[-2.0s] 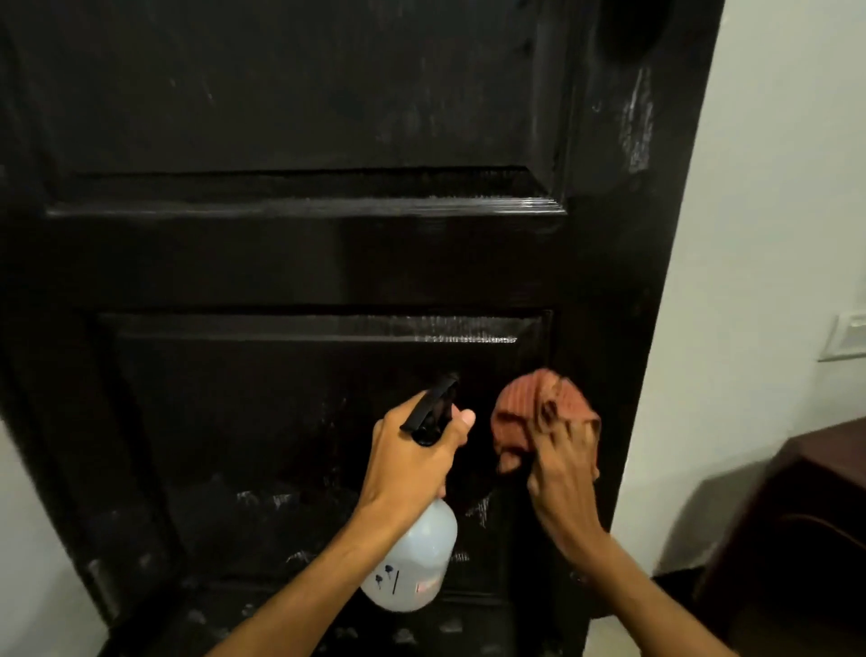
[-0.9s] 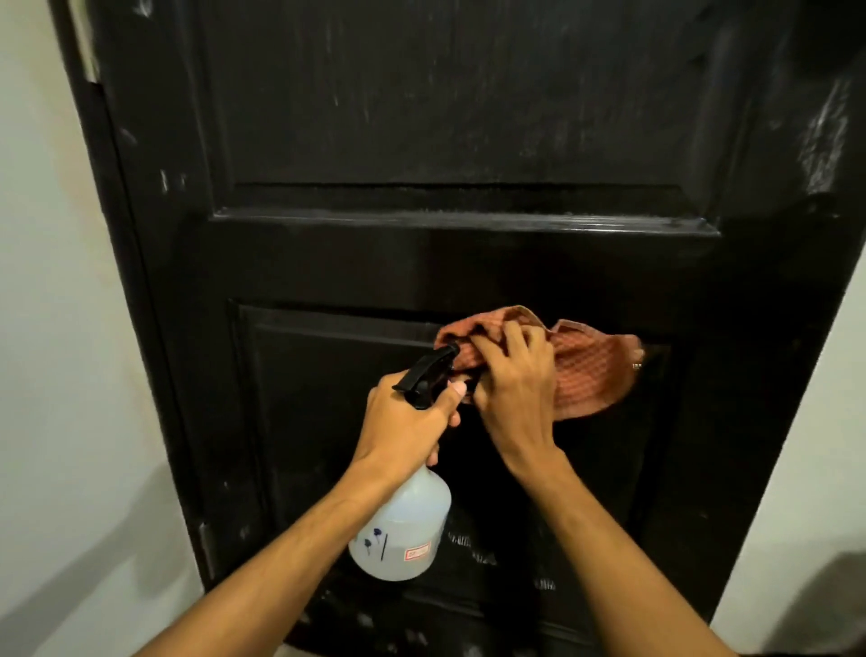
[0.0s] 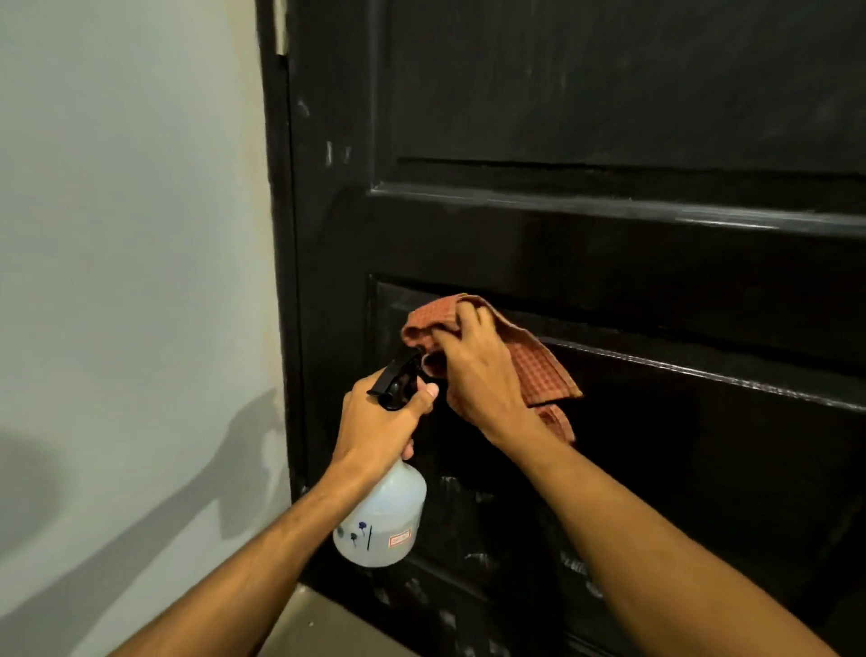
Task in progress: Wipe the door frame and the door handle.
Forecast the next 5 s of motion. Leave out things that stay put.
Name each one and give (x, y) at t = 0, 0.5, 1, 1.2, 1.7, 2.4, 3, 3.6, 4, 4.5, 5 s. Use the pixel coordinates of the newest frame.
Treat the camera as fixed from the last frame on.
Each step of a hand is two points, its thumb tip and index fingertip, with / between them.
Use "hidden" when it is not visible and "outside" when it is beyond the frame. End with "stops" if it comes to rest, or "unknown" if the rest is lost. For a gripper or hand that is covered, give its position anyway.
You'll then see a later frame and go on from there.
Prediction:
translucent spray bottle with black trigger: (387, 488) (284, 526) (258, 606) (246, 632) outside outside outside outside outside outside outside
orange checkered cloth: (490, 352) (371, 372) (333, 505) (315, 491) (330, 581) (371, 530) (404, 615) (450, 654) outside outside outside
left hand: (432, 386)/(426, 394) (320, 434)/(316, 439) (299, 509)/(298, 508) (295, 529)/(289, 528) (284, 592)/(281, 583) (314, 604)/(306, 607) (341, 631)/(335, 633) outside outside outside outside
right hand: (451, 367)/(437, 335) (373, 422)/(355, 381) (313, 516)/(310, 490) (308, 508)/(311, 479) (315, 612)/(311, 581) (378, 577)/(350, 542) (391, 630)/(396, 603) outside outside outside outside

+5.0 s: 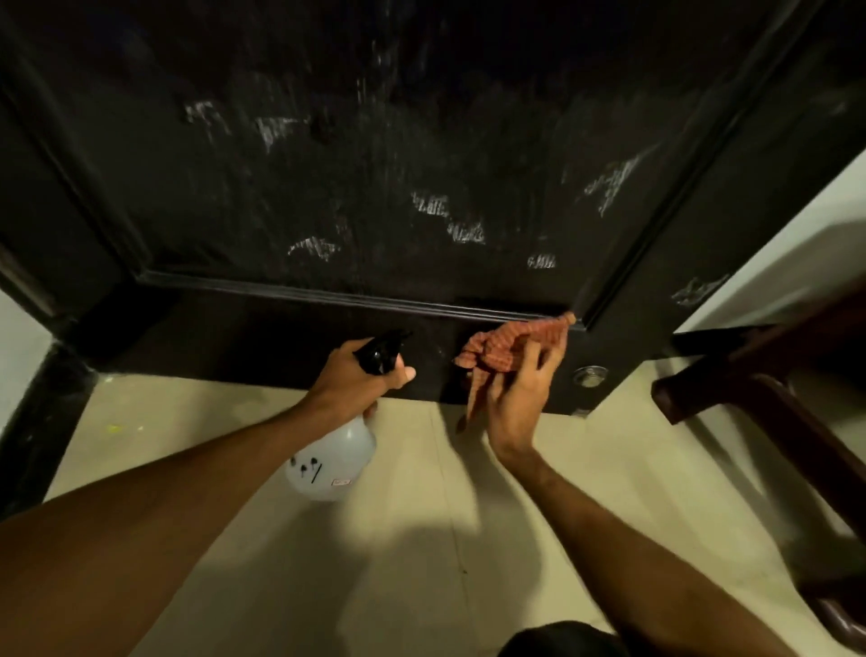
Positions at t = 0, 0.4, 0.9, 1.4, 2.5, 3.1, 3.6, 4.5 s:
translucent spray bottle with black trigger: (340, 443) (381, 448) (372, 453) (327, 458) (482, 451) (445, 444) (398, 419) (531, 396)
orange checkered cloth: (505, 351) (511, 380) (480, 391) (436, 367) (608, 383) (591, 353) (633, 281) (673, 330)
left hand: (408, 368)/(397, 369) (449, 379)/(439, 379) (448, 391)/(435, 379) (394, 384)/(386, 379) (554, 394)/(544, 391) (513, 374)/(502, 373) (497, 316)/(479, 319) (627, 300)/(603, 297)
right hand: (505, 374)/(512, 333) (525, 396)/(549, 385) (475, 394)/(492, 379) (449, 383)/(449, 361) (548, 386)/(551, 354) (597, 369)/(616, 342) (654, 281)/(682, 270) (690, 322)/(709, 308)

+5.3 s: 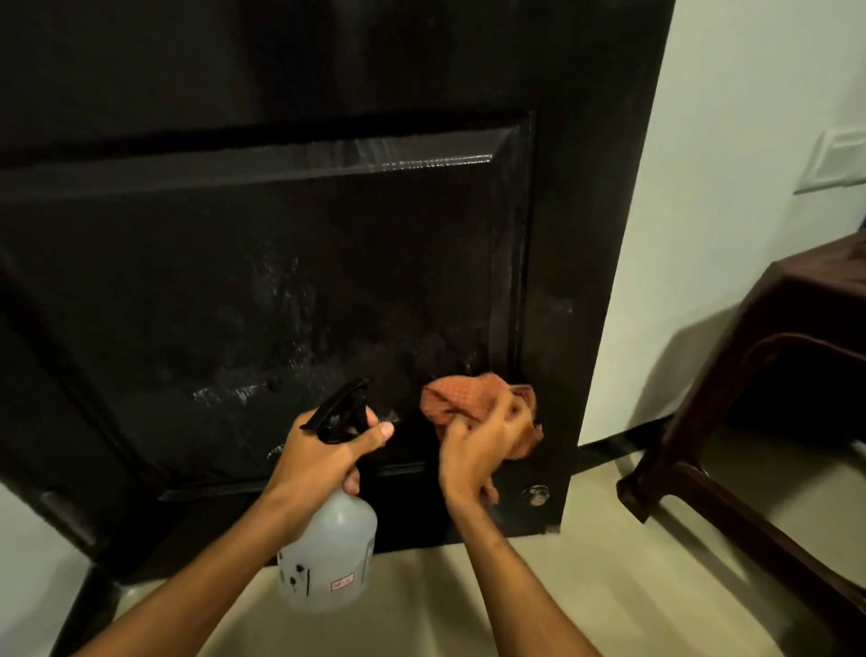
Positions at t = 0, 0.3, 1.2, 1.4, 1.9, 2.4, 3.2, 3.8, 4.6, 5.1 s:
translucent spray bottle with black trigger: (333, 526) (301, 517) (186, 594) (163, 603) (149, 587) (118, 614) (40, 641) (25, 644) (36, 646) (107, 601)
orange checkered cloth: (479, 408) (437, 342) (342, 440) (311, 440) (268, 434) (236, 384) (149, 477) (71, 340) (127, 480) (206, 440)
left hand: (387, 426)/(375, 429) (354, 421)/(343, 423) (244, 482)/(232, 487) (225, 490)/(214, 492) (197, 478)/(189, 482) (163, 499)/(148, 504) (63, 518)/(50, 523) (46, 521)/(34, 525) (69, 521)/(57, 524) (145, 489)/(133, 492)
right hand: (460, 422)/(485, 381) (426, 366)/(435, 320) (326, 462)/(332, 426) (332, 436)/(318, 406) (288, 465)/(244, 436) (257, 403)/(225, 385) (211, 490)/(165, 486) (156, 397)/(79, 355) (164, 509)/(141, 498) (242, 463)/(220, 457)

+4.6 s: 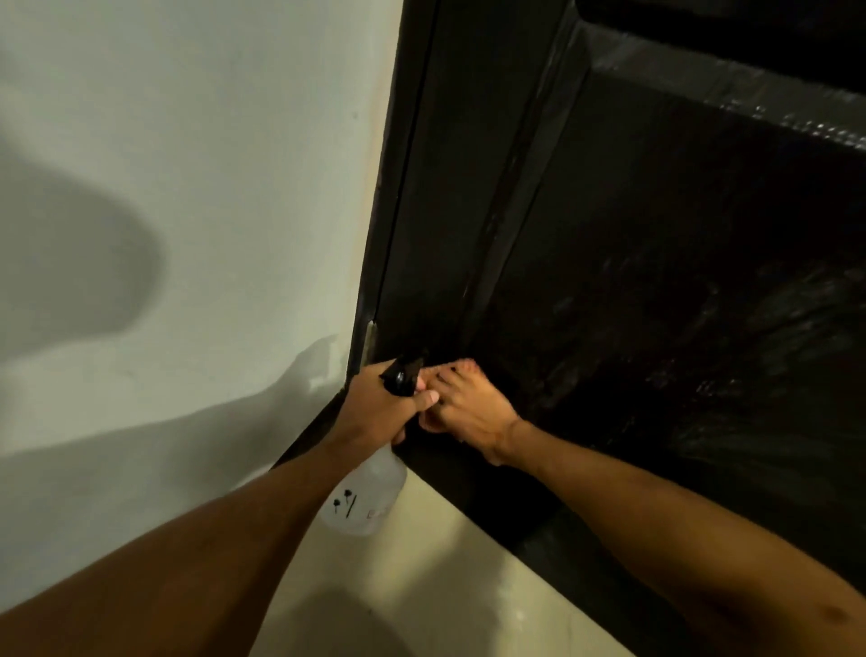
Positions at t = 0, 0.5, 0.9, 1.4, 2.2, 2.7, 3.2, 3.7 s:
translucent spray bottle with black trigger: (371, 477) (424, 485) (463, 484) (486, 499) (542, 515) (593, 530) (662, 478) (662, 445)
orange checkered cloth: (444, 379) (532, 400) (601, 392) (676, 395) (680, 478) (766, 490) (842, 338) outside
left hand: (432, 396)/(422, 391) (493, 415)/(480, 408) (538, 413)/(525, 406) (565, 436)/(551, 428) (630, 455)/(611, 447) (691, 475)/(668, 466) (774, 387)/(740, 379) (787, 356)/(749, 340)
right hand: (457, 426)/(441, 400) (558, 448)/(528, 421) (617, 462)/(584, 418) (687, 459)/(647, 410) (675, 513)/(643, 473) (760, 535)/(719, 468) (794, 396)/(819, 318) outside

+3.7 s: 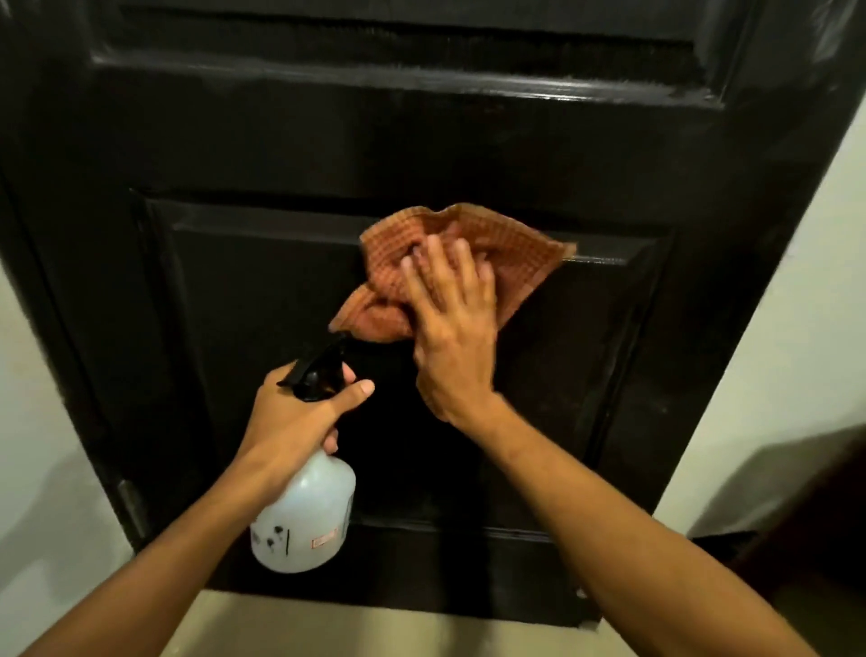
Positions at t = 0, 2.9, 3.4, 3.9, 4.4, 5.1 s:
translucent spray bottle with black trigger: (309, 488) (402, 573) (418, 569) (437, 571) (468, 540) (527, 498)
orange checkered cloth: (451, 267) (571, 487) (572, 473) (574, 459) (601, 402) (646, 360)
left hand: (370, 384)/(353, 380) (471, 495)/(456, 486) (482, 497)/(470, 487) (501, 498)/(489, 485) (531, 476)/(516, 465) (598, 424)/(579, 412)
right hand: (431, 313)/(417, 256) (554, 474)/(579, 474) unknown

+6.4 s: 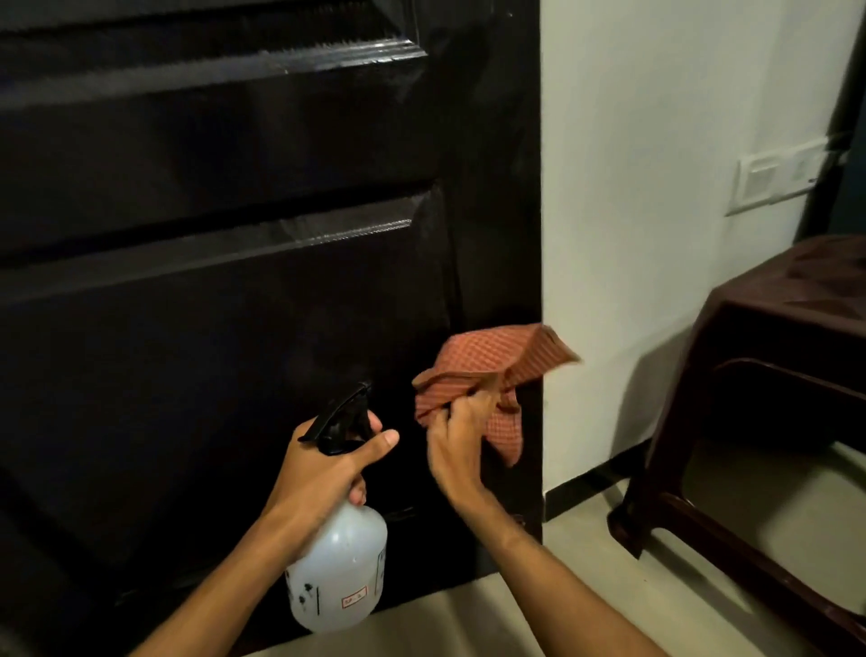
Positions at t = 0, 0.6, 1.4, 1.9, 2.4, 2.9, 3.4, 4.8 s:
translucent spray bottle with black trigger: (337, 538) (156, 468) (215, 301) (236, 228) (173, 200) outside outside outside
orange checkered cloth: (487, 377) (430, 244) (393, 96) (486, 13) outside (127, 22) outside outside
left hand: (395, 435)/(381, 431) (220, 335)/(201, 341) (269, 142)/(263, 167) (295, 54)/(284, 84) (225, 24)/(211, 52) (39, 102)/(32, 129) outside outside
right hand: (439, 406)/(447, 384) (398, 283)/(403, 252) (366, 115)/(367, 87) (449, 34)/(454, 20) (285, 29)/outside (27, 107)/(81, 67) outside outside

